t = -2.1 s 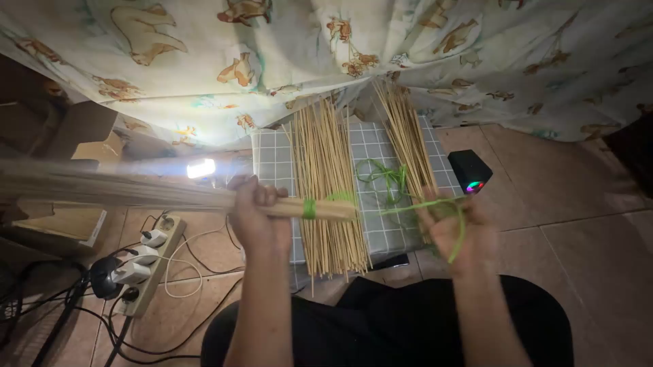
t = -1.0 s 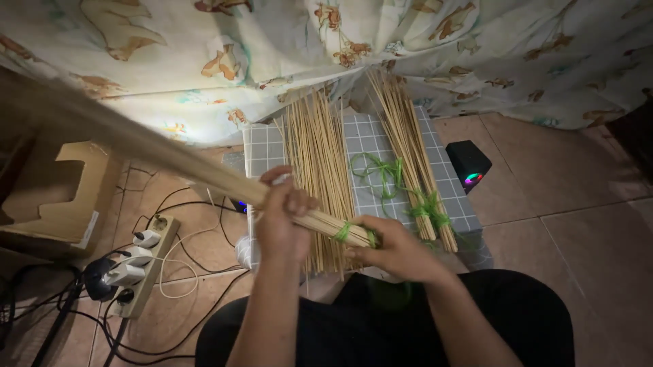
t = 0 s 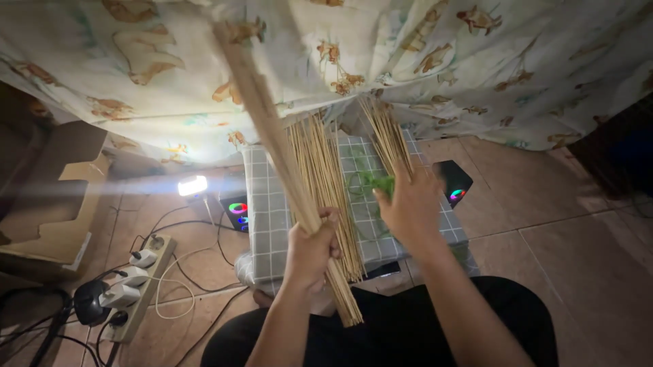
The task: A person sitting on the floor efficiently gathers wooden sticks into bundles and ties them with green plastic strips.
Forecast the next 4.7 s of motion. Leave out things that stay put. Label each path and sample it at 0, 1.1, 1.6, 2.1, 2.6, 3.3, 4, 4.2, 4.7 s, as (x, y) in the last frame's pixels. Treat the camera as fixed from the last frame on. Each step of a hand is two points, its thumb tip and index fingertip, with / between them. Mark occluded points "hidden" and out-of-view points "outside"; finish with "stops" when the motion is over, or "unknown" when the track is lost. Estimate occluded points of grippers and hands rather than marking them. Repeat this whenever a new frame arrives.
bundle of wooden sticks: (291, 181) (313, 202) (314, 213) hidden hidden hidden hidden hidden hidden
pile of loose wooden sticks: (325, 194) (320, 195) (320, 200) (319, 202) stops
left hand: (334, 218)/(336, 214) (321, 208)/(300, 187) (316, 221)/(310, 210) (320, 214)/(317, 207) (323, 217)/(317, 188) (316, 204)/(313, 190) (333, 214)/(316, 191) (324, 210)/(309, 189) (324, 209)/(313, 191)
right hand: (374, 191)/(397, 159) (330, 241)/(333, 219) (332, 245)/(328, 217) (333, 247)/(327, 225) (335, 248)/(329, 224) (340, 235)/(336, 208) (315, 351)/(308, 277) (312, 326)/(316, 264) (320, 301)/(324, 256)

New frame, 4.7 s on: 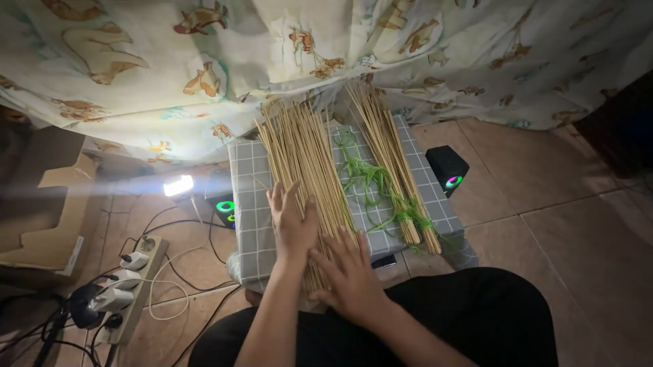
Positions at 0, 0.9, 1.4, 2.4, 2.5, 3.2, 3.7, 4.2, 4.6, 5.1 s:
bundle of wooden sticks: (396, 168) (452, 156) (297, 199) (229, 175) (228, 166) (228, 172) (254, 178) (241, 181) (220, 189) (168, 215)
green plastic strip: (422, 221) (471, 205) (384, 309) (322, 256) (324, 259) (316, 257) (351, 265) (345, 268) (332, 258) (331, 225)
left hand: (312, 201)/(299, 183) (339, 215)/(323, 183) (343, 207)/(352, 188) (293, 200)/(296, 183) (300, 201)/(302, 186) (285, 196)/(287, 189) (312, 206)/(316, 186) (296, 202)/(297, 183) (277, 200)/(276, 181) (230, 202)/(219, 192)
right hand: (308, 296)/(311, 250) (464, 202)/(467, 177) (373, 259)/(358, 245) (361, 250)/(362, 210) (339, 263)/(338, 238) (324, 269)/(313, 261) (369, 241)/(364, 236) (368, 290)/(350, 266) (376, 218)/(358, 204) (381, 230)/(378, 234)

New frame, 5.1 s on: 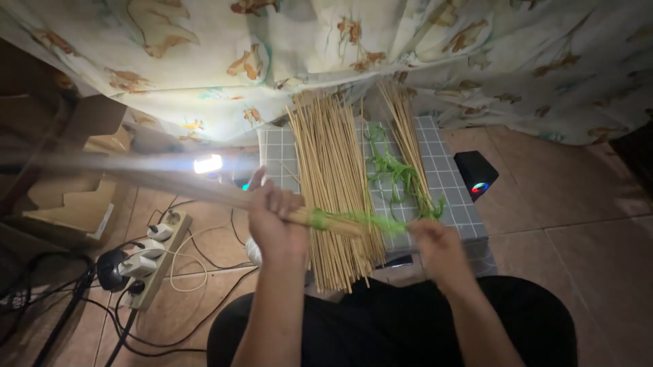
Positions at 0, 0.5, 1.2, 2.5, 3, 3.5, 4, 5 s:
bundle of wooden sticks: (209, 191) (190, 192) (204, 193) (300, 158) (330, 199) (332, 186) hidden hidden
green plastic strip: (362, 219) (375, 220) (380, 228) (386, 192) (387, 185) hidden hidden hidden
left hand: (270, 185)/(259, 174) (258, 186)/(248, 172) (259, 181)/(251, 192) (335, 200)/(339, 207) (343, 204)/(340, 199) (329, 192)/(313, 176) (326, 193)/(320, 170) (361, 188)/(331, 166)
right hand: (410, 230)/(406, 233) (526, 219)/(532, 195) (452, 215)/(442, 227) (380, 194)/(383, 165) (348, 259)/(357, 211) (346, 229)/(349, 209) (351, 221)/(353, 203) (386, 270)/(391, 271)

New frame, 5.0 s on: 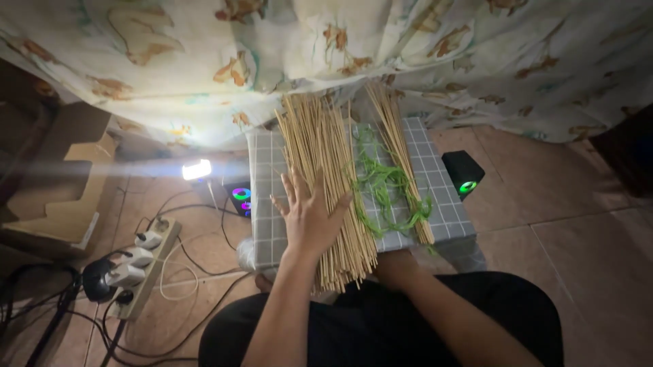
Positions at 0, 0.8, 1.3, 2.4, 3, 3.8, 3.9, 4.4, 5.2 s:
bundle of wooden sticks: (401, 163) (401, 163) (401, 163) (409, 163) (432, 165) (486, 181) (466, 196) (303, 128) (254, 160)
green plastic strip: (420, 212) (420, 212) (420, 212) (416, 210) (432, 213) (558, 283) (565, 305) (360, 244) (340, 254)
left hand: (350, 190)/(320, 169) (351, 191)/(322, 175) (356, 199)/(332, 177) (436, 335)/(429, 324) (380, 290)/(374, 257) (394, 304)/(388, 278) (426, 313)/(416, 294) (343, 172)/(346, 171) (314, 186)/(310, 162)
right hand: (378, 270)/(383, 270) (365, 261)/(371, 257) (435, 228)/(427, 234) (415, 210)/(429, 180) (444, 206)/(446, 172) (540, 278)/(547, 232) (547, 297)/(546, 251) (387, 229)/(366, 200) (384, 234)/(371, 203)

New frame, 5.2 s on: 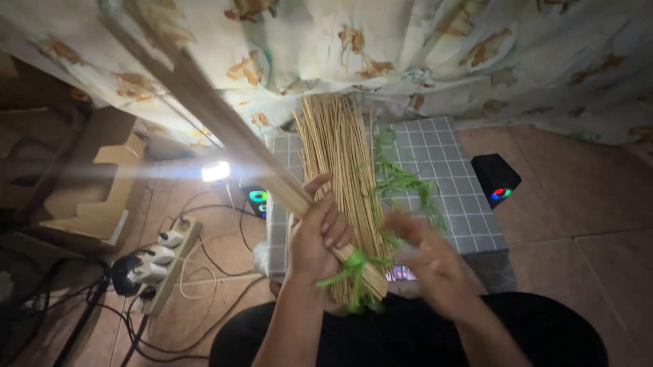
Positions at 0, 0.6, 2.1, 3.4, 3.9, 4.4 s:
bundle of wooden sticks: (267, 171) (281, 172) (305, 184) (211, 207) (202, 203) (248, 179)
green plastic strip: (354, 270) (354, 277) (373, 279) (386, 244) (493, 263) (420, 191)
left hand: (329, 199)/(326, 174) (339, 203)/(338, 172) (347, 206)/(350, 178) (269, 194)/(262, 210) (276, 188)/(264, 200) (327, 205)/(326, 185)
right hand: (401, 256)/(389, 220) (379, 274)/(379, 273) (384, 282)/(381, 278) (408, 255)/(406, 265) (529, 201)/(504, 214) (458, 145)/(451, 139)

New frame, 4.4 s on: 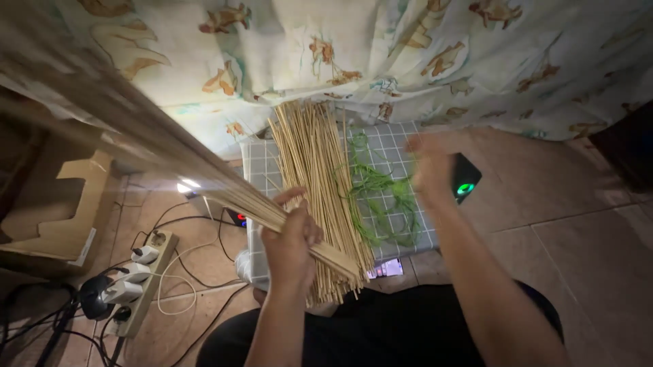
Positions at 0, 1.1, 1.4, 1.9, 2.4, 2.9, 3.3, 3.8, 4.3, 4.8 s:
bundle of wooden sticks: (225, 189) (273, 251) (265, 201) (279, 194) hidden hidden hidden hidden hidden hidden
left hand: (304, 209)/(302, 191) (285, 252)/(282, 238) (283, 210)/(262, 195) (304, 201)/(276, 186) (311, 209)/(296, 187) (295, 207)/(271, 188) (296, 232)/(275, 237) (294, 225)/(277, 221) (289, 217)/(283, 214) (293, 210)/(293, 207)
right hand: (423, 147)/(416, 141) (367, 253)/(367, 218) (360, 250)/(366, 219) (351, 250)/(362, 221) (333, 264)/(342, 226) (370, 232)/(367, 207) (353, 232)/(365, 222) (351, 240)/(357, 227) (351, 252)/(353, 234) (350, 255)/(353, 233)

